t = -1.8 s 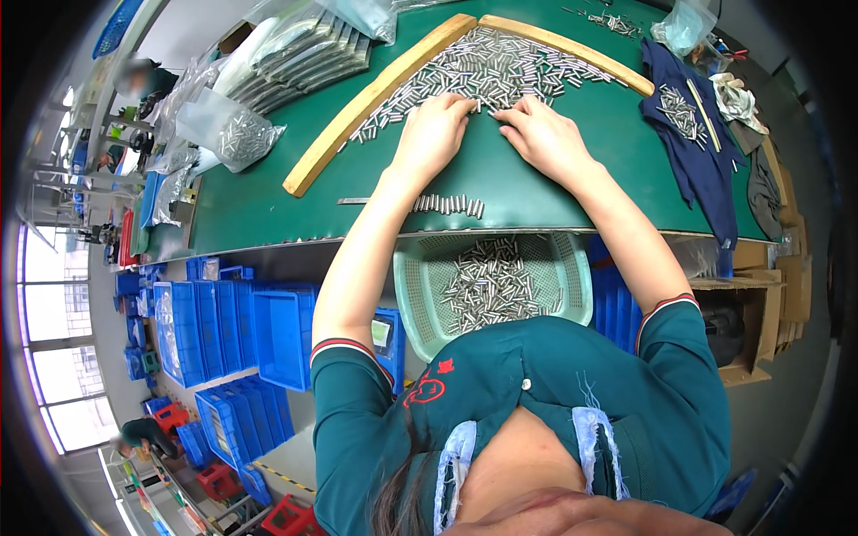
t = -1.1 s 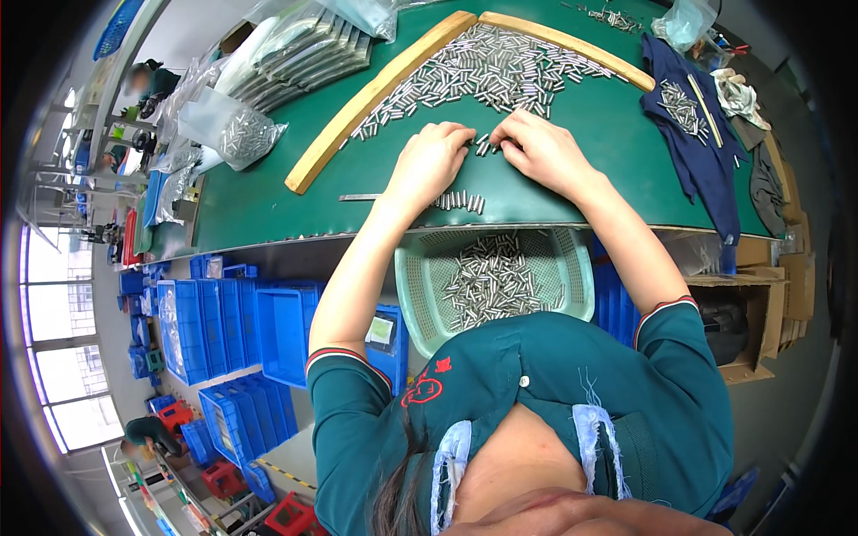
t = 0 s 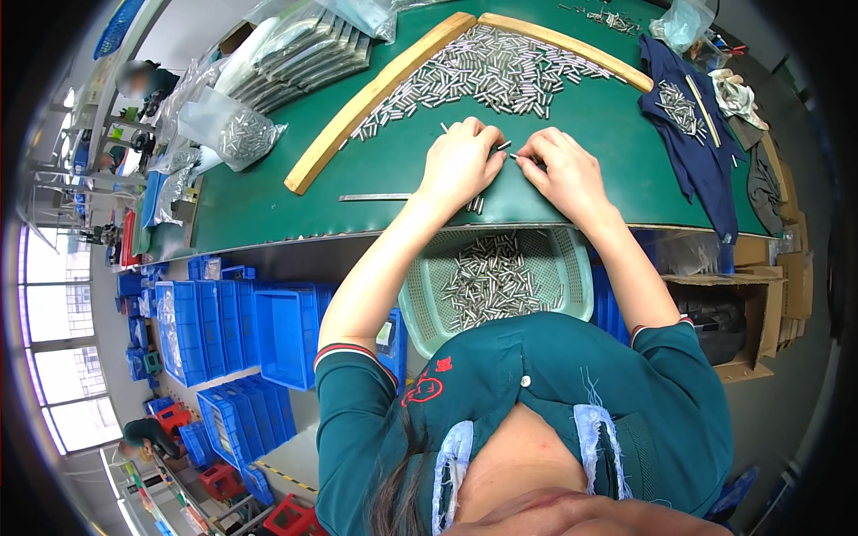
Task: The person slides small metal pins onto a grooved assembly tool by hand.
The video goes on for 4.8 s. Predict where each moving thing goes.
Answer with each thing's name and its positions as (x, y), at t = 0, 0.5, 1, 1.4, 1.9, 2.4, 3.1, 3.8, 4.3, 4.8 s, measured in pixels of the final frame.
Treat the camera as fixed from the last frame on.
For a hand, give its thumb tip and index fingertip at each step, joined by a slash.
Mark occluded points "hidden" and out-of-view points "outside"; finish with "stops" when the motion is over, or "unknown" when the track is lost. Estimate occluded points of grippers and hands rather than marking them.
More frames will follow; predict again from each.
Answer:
bunch of small metal pins: (507, 150) (503, 157) (513, 175) (520, 176) (533, 177) (522, 179) (497, 199) (489, 199) stops
bunch of small metal pins: hidden hidden hidden hidden hidden hidden hidden hidden (463, 125) (478, 149)
bunch of small metal pins: (476, 205) (476, 205) hidden hidden hidden hidden (469, 200) (450, 198) stops
left hand: (500, 154)/(496, 143) (487, 172)/(485, 153) (500, 185)/(498, 166) (505, 181)/(499, 167) (509, 179)/(509, 165) (492, 185)/(499, 178) (486, 215)/(482, 187) (439, 130)/(425, 101) (465, 130)/(459, 115) (480, 164)/(478, 140)
right hand: (521, 162)/(528, 155) (508, 173)/(515, 154) (516, 189)/(517, 167) (515, 190)/(525, 171) (551, 191)/(566, 164) (516, 191)/(523, 170) (511, 214)/(511, 190) (530, 169)/(527, 149) (522, 159)/(525, 134) (515, 162)/(515, 151)

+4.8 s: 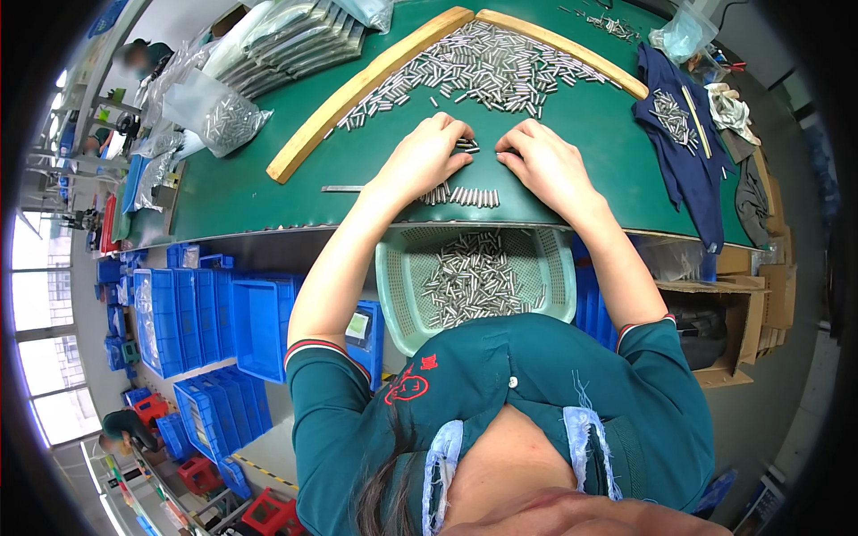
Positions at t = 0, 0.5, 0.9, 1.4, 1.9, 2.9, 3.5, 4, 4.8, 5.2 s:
bunch of small metal pins: (466, 145) (487, 154) (481, 153) (488, 150) (503, 148) (520, 193) (520, 196) (531, 223) (497, 254) (489, 263)
left hand: (467, 160)/(467, 136) (472, 158)/(473, 145) (461, 166)/(456, 159) (468, 156)/(461, 150) (469, 156)/(464, 148) (473, 220)/(482, 207) (501, 277)/(513, 270) (517, 220)/(537, 232) (499, 263)/(509, 259) (489, 272)/(501, 274)
right hand: (503, 161)/(504, 149) (503, 148)/(495, 135) (497, 165)/(494, 151) (494, 162)/(496, 135) (505, 162)/(507, 137) (517, 207)/(515, 178) (512, 206)/(518, 190) (529, 234)/(527, 215) (514, 260)/(494, 223) (497, 273)/(482, 231)

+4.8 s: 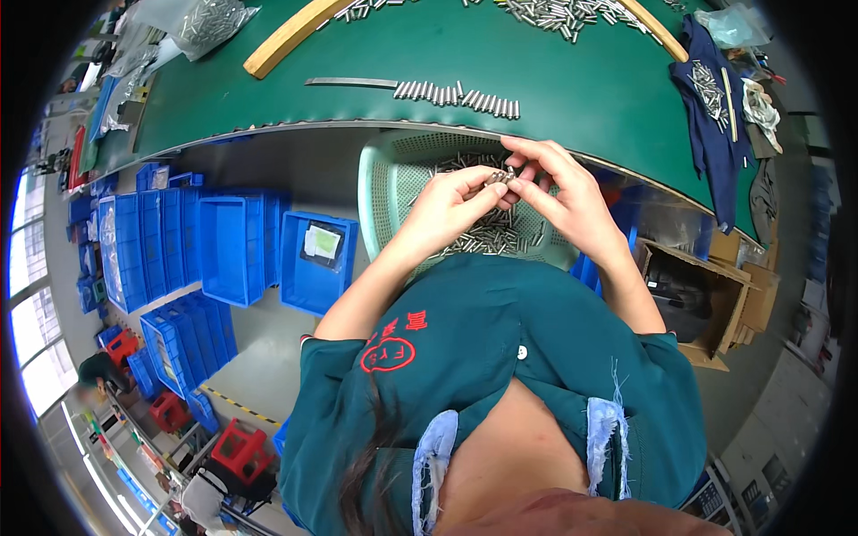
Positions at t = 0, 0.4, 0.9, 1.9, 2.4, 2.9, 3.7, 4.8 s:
bunch of small metal pins: (493, 105) (493, 105) (493, 105) (493, 105) (493, 105) (495, 105) (517, 132) (521, 142)
bunch of small metal pins: (501, 176) (492, 185) (492, 189) (486, 193) (472, 185) hidden hidden hidden
left hand: (502, 187)/(512, 184) (490, 194)/(501, 200) (489, 200)/(500, 201) (457, 197)/(469, 194) (448, 183)/(459, 178) (475, 191)/(482, 187) (510, 132)/(530, 150) (513, 143)/(530, 156)
right hand: (521, 186)/(505, 140) (501, 196)/(489, 148) (499, 198)/(484, 165) (495, 180)/(488, 193) (487, 215)/(478, 201) (482, 113)/(496, 94) (525, 143)/(517, 121) (526, 152)/(513, 121)

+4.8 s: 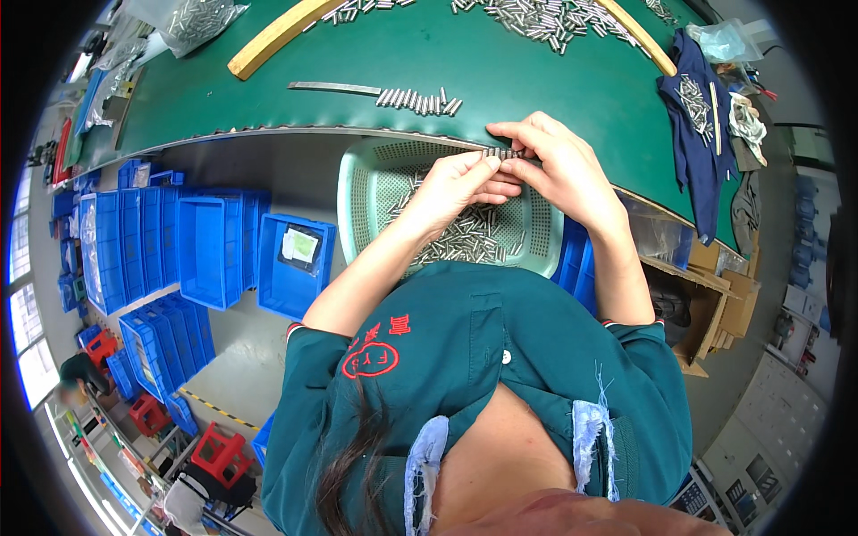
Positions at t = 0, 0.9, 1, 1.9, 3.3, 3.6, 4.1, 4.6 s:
bunch of small metal pins: (504, 153) (481, 183) (479, 184) (475, 187) (471, 206) (453, 198) (459, 197) (467, 195)
left hand: (495, 153)/(512, 166) (474, 188)/(488, 193) (471, 190)/(487, 196) (468, 191)/(482, 197) (458, 185)/(463, 220) (451, 214)/(450, 209) (466, 219)/(473, 206) (462, 209)/(472, 210)
right hand: (508, 163)/(497, 131) (485, 193)/(471, 172) (483, 195)/(470, 174) (482, 197)/(468, 180) (471, 184)/(461, 194) (462, 202)/(456, 201) (464, 207)/(460, 199) (473, 206)/(459, 177)

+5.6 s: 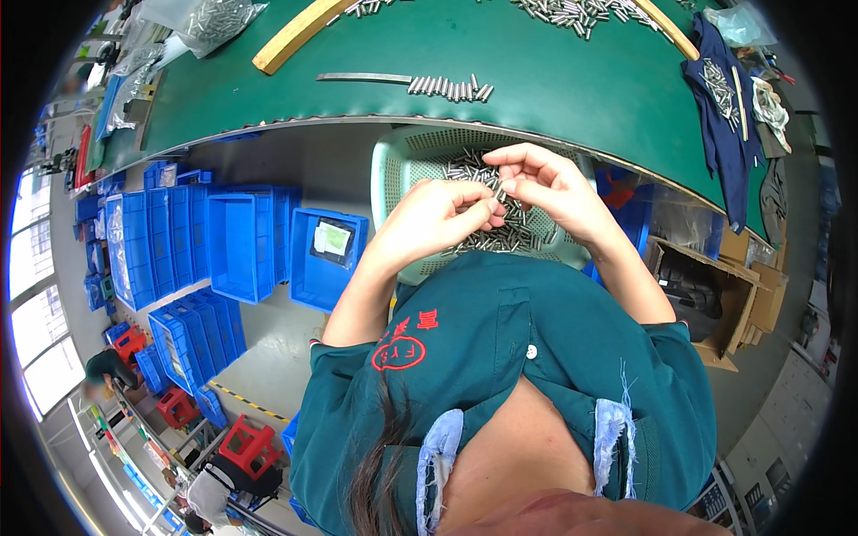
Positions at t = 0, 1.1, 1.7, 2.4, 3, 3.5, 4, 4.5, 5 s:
bunch of small metal pins: (468, 91) (475, 92) (489, 94) (522, 127) (521, 132) (518, 132) (518, 130) (522, 133) (521, 142)
left hand: (492, 204)/(498, 209) (460, 170)/(470, 174) (485, 167)/(497, 176) (516, 128)/(536, 143) (521, 131)/(537, 144) (519, 130)/(537, 146) (518, 131)/(536, 145) (521, 138)/(534, 145) (516, 153)/(529, 162)
right hand: (505, 186)/(484, 155) (483, 102)/(489, 76) (476, 102)/(484, 84) (533, 137)/(518, 114) (538, 128)/(526, 105) (559, 123)/(551, 116) (535, 131)/(513, 99) (536, 138)/(516, 104) (524, 149)/(509, 130)

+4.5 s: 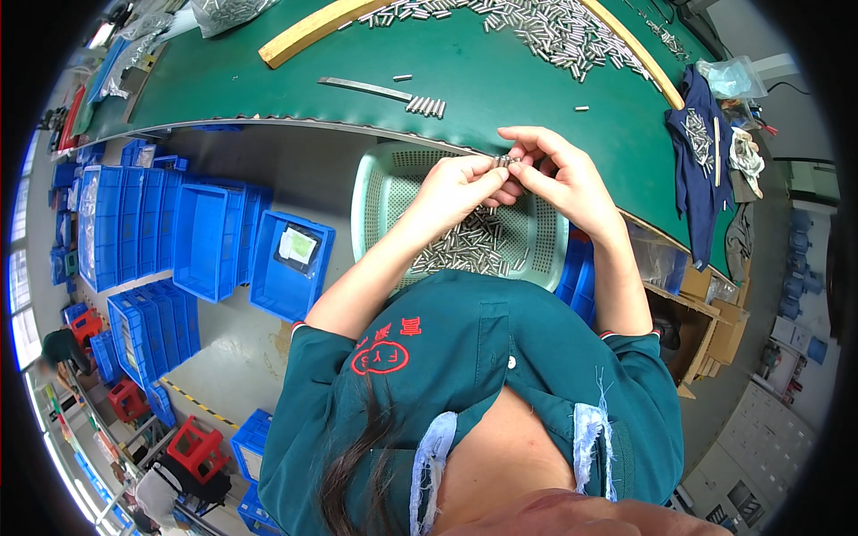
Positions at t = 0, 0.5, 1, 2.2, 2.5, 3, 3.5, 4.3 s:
bunch of small metal pins: (507, 162) (506, 171) (502, 199) hidden hidden hidden hidden hidden
bunch of small metal pins: (426, 106) (426, 106) (426, 106) (426, 106) (426, 106) (426, 106) (417, 109) (502, 133)
left hand: (505, 167)/(515, 175) (499, 181)/(508, 191) (473, 206)/(480, 211) (504, 90)/(492, 74) (490, 90)/(482, 71) (449, 71)/(446, 45) (405, 105)/(401, 100) (463, 149)/(468, 147)
right hand: (519, 169)/(505, 134) (507, 178)/(495, 158) (506, 177)/(488, 183) (513, 86)/(506, 75) (507, 88)/(505, 77) (490, 97)/(488, 81) (431, 120)/(444, 88) (492, 135)/(495, 118)

